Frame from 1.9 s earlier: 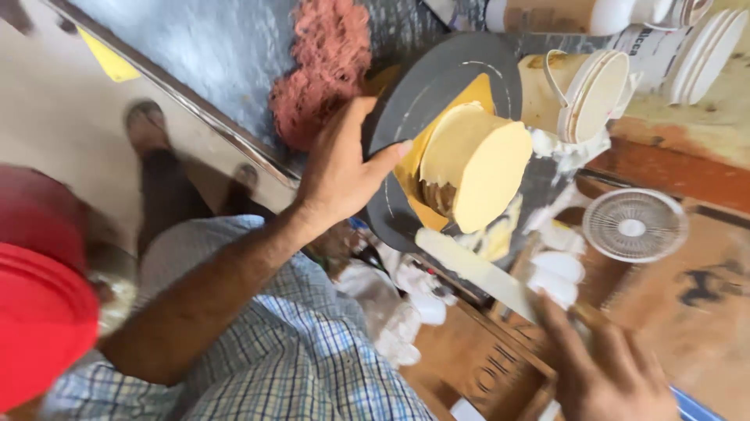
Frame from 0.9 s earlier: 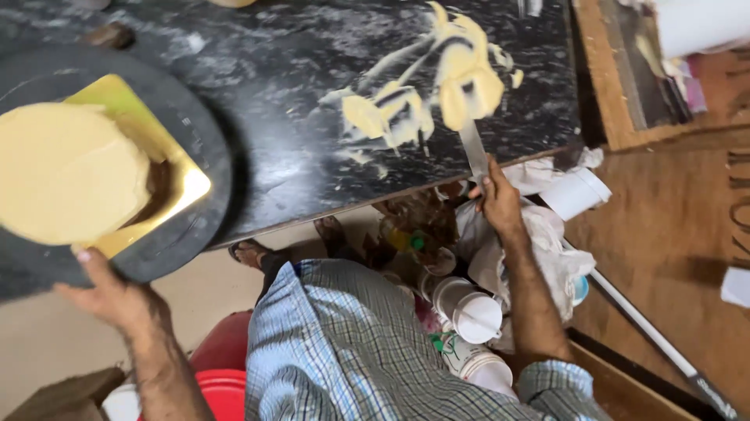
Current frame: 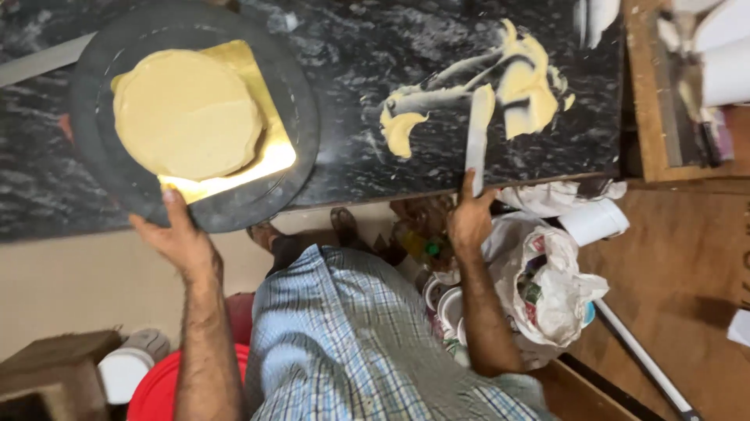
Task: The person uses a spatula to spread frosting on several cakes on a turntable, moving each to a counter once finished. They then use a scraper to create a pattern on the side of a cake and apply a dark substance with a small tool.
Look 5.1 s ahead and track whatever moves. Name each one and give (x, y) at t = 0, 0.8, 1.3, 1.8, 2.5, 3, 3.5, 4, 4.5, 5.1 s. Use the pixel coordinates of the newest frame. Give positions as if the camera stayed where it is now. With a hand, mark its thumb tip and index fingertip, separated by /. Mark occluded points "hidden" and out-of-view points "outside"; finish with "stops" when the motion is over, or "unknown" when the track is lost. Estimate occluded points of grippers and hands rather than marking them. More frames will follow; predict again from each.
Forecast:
blue-handled icing spatula: (475, 164) (438, 183) (493, 157) (474, 181) (130, 84) (151, 88) (423, 207) (515, 172) (515, 161) (491, 170)
dark round cake turntable: (193, 117) (157, 120) (162, 127) (192, 134) (148, 119) (134, 111) (185, 156) (217, 159) (208, 163) (198, 165)
yellow frosted cake on gold board: (191, 117) (146, 119) (153, 119) (206, 113) (147, 116) (133, 110) (201, 148) (201, 154) (191, 152) (213, 153)
left hand: (167, 193)/(139, 184) (142, 204)/(117, 196) (133, 204)/(133, 189) (160, 186)/(130, 190) (148, 126)/(151, 129) (123, 101)/(122, 95) (152, 164)/(103, 153) (206, 239)/(181, 218) (203, 236)/(179, 219) (208, 221)/(158, 219)
right hand: (457, 202)/(467, 170) (442, 198)/(437, 194) (513, 186)/(506, 166) (493, 211)/(480, 174) (96, 73)/(125, 86) (110, 69)/(139, 85) (472, 249)/(431, 211) (527, 193)/(528, 174) (522, 183)/(511, 161) (517, 200)/(505, 151)

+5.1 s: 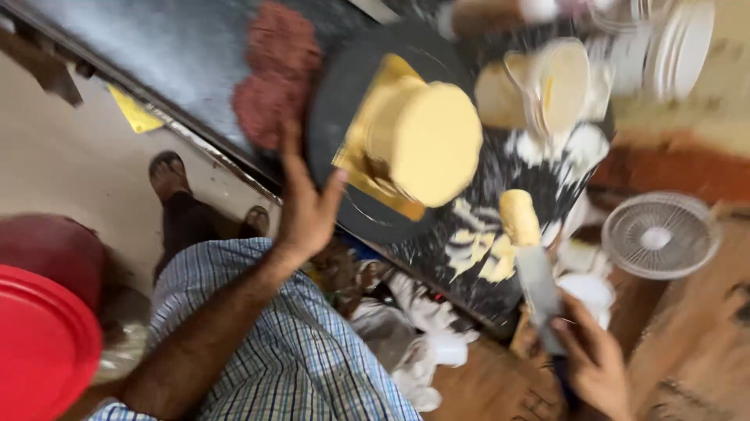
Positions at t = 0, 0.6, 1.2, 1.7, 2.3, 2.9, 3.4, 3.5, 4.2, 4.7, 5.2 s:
blue-handled icing spatula: (541, 292) (457, 118) (435, 123) (437, 113) (446, 114) (469, 102) (474, 100) (456, 121) (478, 205) (449, 275) (427, 264)
dark round cake turntable: (393, 131) (379, 112) (377, 85) (389, 91) (376, 91) (389, 94) (400, 114) (389, 102) (375, 79) (438, 159) (421, 148)
yellow frosted cake on gold board: (422, 140) (392, 115) (394, 83) (403, 96) (385, 93) (404, 102) (417, 122) (404, 112) (407, 101) (435, 141) (403, 110)
left hand: (341, 169)/(288, 121) (352, 130)/(329, 93) (355, 74)/(331, 48) (360, 133)/(334, 106) (348, 102)/(321, 79) (359, 135)/(335, 111) (363, 177)/(340, 157) (354, 140)/(333, 120) (343, 121)/(296, 76) (347, 141)/(333, 128) (351, 83)/(324, 46)
right hand: (553, 321)/(556, 289) (507, 128)/(456, 124) (485, 124)/(449, 112) (488, 107)/(444, 108) (503, 119)/(453, 108) (529, 103)/(478, 100) (522, 102)/(472, 97) (514, 120)/(462, 119) (530, 229)/(471, 198) (437, 302)/(455, 277) (428, 279)/(443, 249)

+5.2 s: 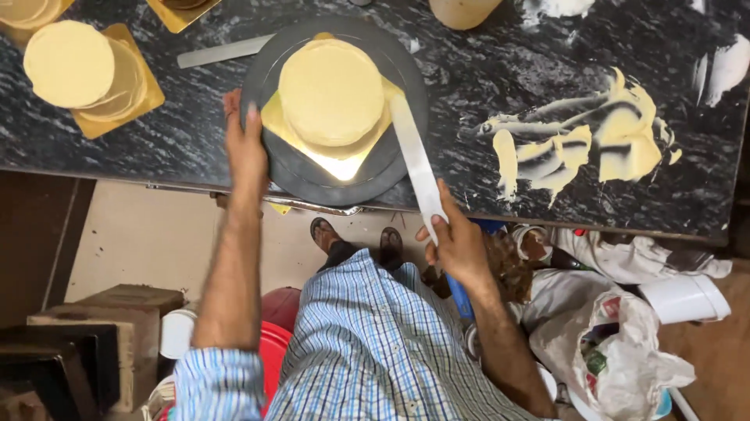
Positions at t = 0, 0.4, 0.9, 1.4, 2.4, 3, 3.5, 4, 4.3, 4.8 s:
blue-handled icing spatula: (430, 205) (420, 223) (412, 222) (403, 224) (437, 110) (297, 119) (162, 78) (159, 96) (251, 24) outside
dark round cake turntable: (334, 113) (332, 112) (336, 116) (342, 120) (295, 110) (276, 113) stops
yellow frosted cake on gold board: (332, 97) (334, 102) (333, 108) (344, 106) (307, 102) (156, 162) outside outside stops
yellow-topped chocolate layer cake on gold board: (184, 6) (184, 6) (184, 6) (184, 6) (184, 6) (184, 6) (184, 6) (184, 6) (184, 6) outside
left hand: (255, 112)/(246, 104) (327, 224)/(307, 200) (298, 208)/(278, 185) (326, 228)/(312, 201) (275, 160)/(252, 143) (156, 225)/(165, 210) outside outside (141, 101)/(134, 83) (182, 39)/(158, 26)
right hand: (436, 219)/(444, 182) (421, 234)/(431, 199) (414, 247)/(430, 205) (399, 254)/(419, 207) (402, 168)/(446, 105) (293, 166)/(290, 123) (160, 125)/(153, 94) (160, 121)/(150, 102) (240, 51)/(239, 31) (254, 12)/outside

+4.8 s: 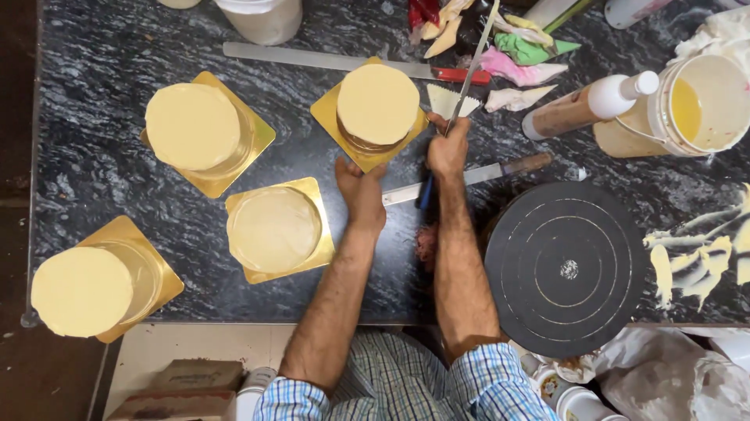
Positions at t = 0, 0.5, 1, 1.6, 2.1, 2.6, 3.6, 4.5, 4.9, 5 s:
blue-handled icing spatula: (455, 117) (596, 258) outside (637, 313) (669, 277) (720, 317) (720, 315) outside (620, 269) (588, 258)
dark round cake turntable: (567, 269) (567, 269) (567, 269) (567, 269) (563, 278) (593, 275) (591, 283) (512, 276) (519, 235) (526, 232)
yellow-topped chocolate layer cake on gold board: (376, 108) (358, 116) (496, 268) (493, 285) (511, 271) (549, 269) (535, 270) (526, 254) (548, 248) (551, 246)
left hand: (382, 168)/(347, 152) (348, 187)/(333, 166) (489, 334)/(471, 291) (474, 346)/(461, 330) (503, 333)/(465, 309) (554, 328)/(506, 306) (531, 319)/(513, 302) (460, 311)/(427, 300) (525, 311)/(488, 296) (525, 304)/(491, 293)
right hand: (445, 137)/(452, 117) (555, 294)/(569, 287) (735, 374)/(747, 370) (637, 339)/(648, 326) (667, 296)/(683, 279) (708, 332)/(720, 320) (712, 349)/(729, 321) outside (714, 312)/(646, 273) (672, 289)/(604, 256)

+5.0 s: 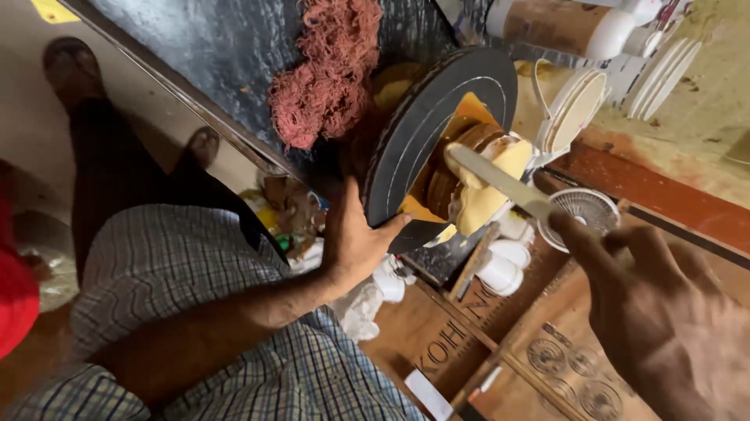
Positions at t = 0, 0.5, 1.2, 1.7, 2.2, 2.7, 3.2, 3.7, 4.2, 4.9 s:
blue-handled icing spatula: (541, 208) (539, 182) (514, 387) (446, 293) (447, 294) (482, 334) (551, 276) (557, 240) (519, 254) (507, 389)
dark round cake turntable: (439, 146) (444, 142) (472, 254) (538, 336) (542, 336) (462, 253) (463, 205) (468, 196) (466, 194) (467, 251)
yellow-topped chocolate layer cake on gold board: (476, 175) (469, 160) (492, 284) (422, 220) (434, 212) (459, 225) (490, 241) (484, 230) (476, 221) (492, 296)
left hand: (408, 216)/(376, 186) (408, 179)/(380, 158) (437, 286)/(418, 242) (376, 298)/(354, 266) (385, 289)/(367, 261) (403, 291)/(388, 267) (424, 284)/(412, 262) (425, 263)/(405, 233) (421, 240)/(398, 223) (456, 272)/(444, 240)
right hand: (610, 267)/(565, 215) (574, 204)/(546, 174) outside/(527, 392) (438, 306)/(448, 296) (439, 305)/(446, 292) (485, 347)/(482, 326) (603, 329)/(565, 288) (593, 278)/(570, 243) (557, 275)/(546, 246) outside/(525, 398)

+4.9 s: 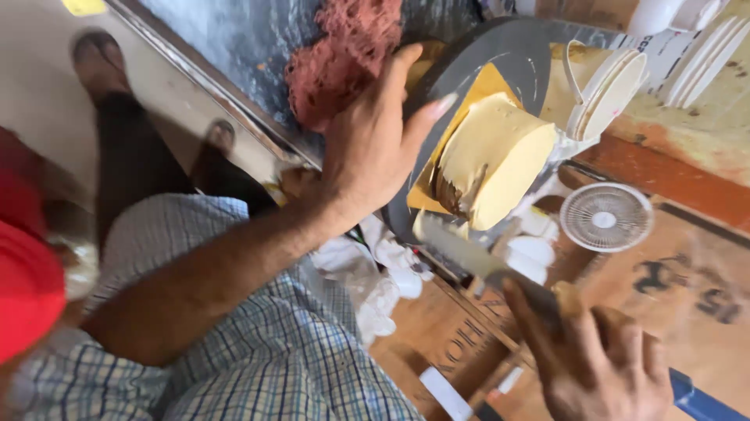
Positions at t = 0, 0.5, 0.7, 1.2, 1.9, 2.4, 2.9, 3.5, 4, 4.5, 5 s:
blue-handled icing spatula: (516, 284) (464, 274) (463, 273) (434, 238) (480, 207) (478, 266) (426, 246) (461, 264) (587, 309) (627, 162) (633, 119)
dark round cake turntable: (466, 131) (488, 171) (475, 164) (444, 133) (459, 140) (495, 164) (466, 147) (461, 124) (500, 140) (512, 125) (502, 97)
yellow-topped chocolate layer cake on gold board: (492, 158) (488, 176) (472, 164) (443, 128) (458, 137) (497, 164) (465, 145) (468, 111) (522, 151) (539, 148) (526, 124)
left hand: (441, 112)/(423, 65) (429, 230)/(428, 192) (429, 237)/(425, 191) (397, 212)/(391, 163) (412, 206)/(401, 161) (439, 211)/(438, 169) (403, 222)/(406, 198) (413, 212)/(375, 166) (442, 168)/(408, 138) (466, 161)/(443, 141) (462, 138)/(439, 106)
right hand: (576, 333)/(537, 290) (445, 301)/(469, 281) (449, 300)/(461, 287) (436, 253)/(437, 236) (472, 222)/(487, 212) (465, 277)/(471, 274) (425, 269)/(424, 252) (460, 282)/(456, 272) (589, 330)/(584, 296) (713, 216)/(649, 174) (712, 161)/(653, 130)

